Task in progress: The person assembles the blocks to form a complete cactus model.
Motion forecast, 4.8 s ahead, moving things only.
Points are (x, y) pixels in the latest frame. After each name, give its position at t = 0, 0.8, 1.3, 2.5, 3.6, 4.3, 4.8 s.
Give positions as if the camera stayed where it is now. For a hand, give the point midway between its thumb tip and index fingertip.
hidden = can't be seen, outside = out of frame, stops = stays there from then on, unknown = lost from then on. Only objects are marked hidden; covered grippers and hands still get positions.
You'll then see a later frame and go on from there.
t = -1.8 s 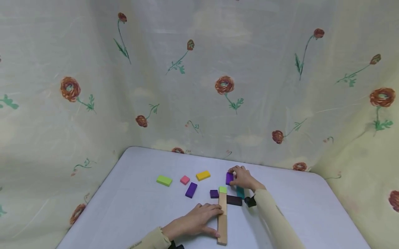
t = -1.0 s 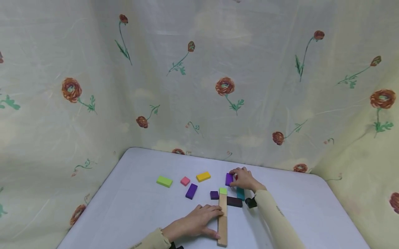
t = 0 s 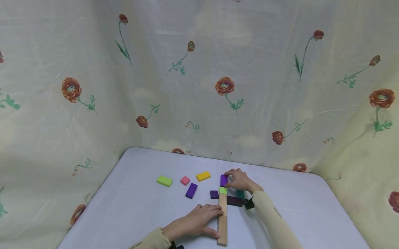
right hand: (226, 177) (227, 175) (217, 169) (208, 171) (241, 173) (243, 180) (243, 182)

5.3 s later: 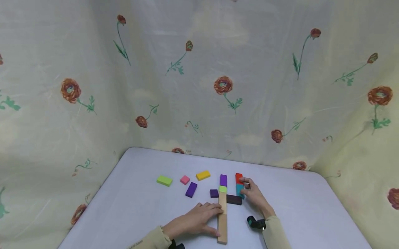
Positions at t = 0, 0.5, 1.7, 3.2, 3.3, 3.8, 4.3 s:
yellow rectangular block: (203, 175) (203, 175) (204, 176) (207, 176) (208, 175) (215, 169) (224, 169)
left hand: (225, 216) (223, 200) (208, 173) (210, 175) (211, 174) (217, 168) (224, 168)

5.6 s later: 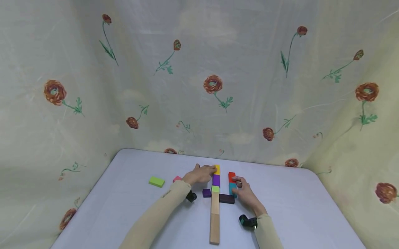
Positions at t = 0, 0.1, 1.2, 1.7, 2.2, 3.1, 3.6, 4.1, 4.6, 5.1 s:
small dark purple cube: (206, 193) (206, 193) (207, 193) (205, 191) (205, 179) (204, 179) (207, 170) (210, 163) (215, 162) (216, 162)
left hand: (218, 169) (218, 169) (211, 188) (209, 185) (209, 175) (208, 180) (211, 171) (213, 162) (220, 164) (219, 165)

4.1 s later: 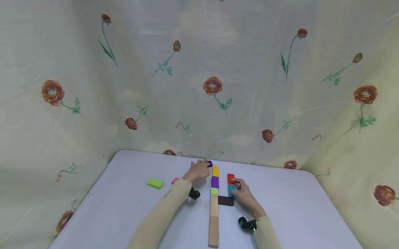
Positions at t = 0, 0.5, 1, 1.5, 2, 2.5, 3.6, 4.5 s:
left hand: (212, 164) (219, 165) (218, 166) (218, 166) (209, 168) (196, 185) (194, 191) (197, 185)

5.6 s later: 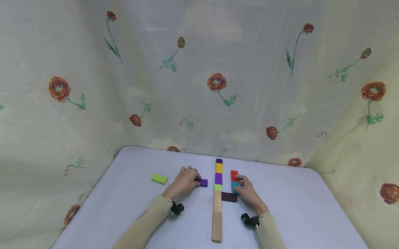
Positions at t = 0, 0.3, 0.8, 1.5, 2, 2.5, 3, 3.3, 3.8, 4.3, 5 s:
lime green rectangular block: (160, 179) (160, 179) (160, 179) (160, 179) (160, 179) (160, 178) (164, 179) (165, 179) (165, 178) (174, 165) (199, 169)
left hand: (204, 178) (208, 175) (211, 176) (209, 173) (180, 173) (166, 177) (170, 175) (170, 174) (170, 176) (180, 164) (203, 168)

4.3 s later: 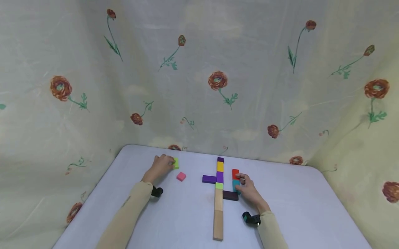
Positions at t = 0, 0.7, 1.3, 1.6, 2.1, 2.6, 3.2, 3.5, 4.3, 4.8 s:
lime green rectangular block: (175, 163) (200, 168) (203, 169) stops
left hand: (181, 162) (204, 167) (206, 168) (207, 168) (207, 169) (207, 169) (206, 167) (194, 164) (189, 173) (189, 178)

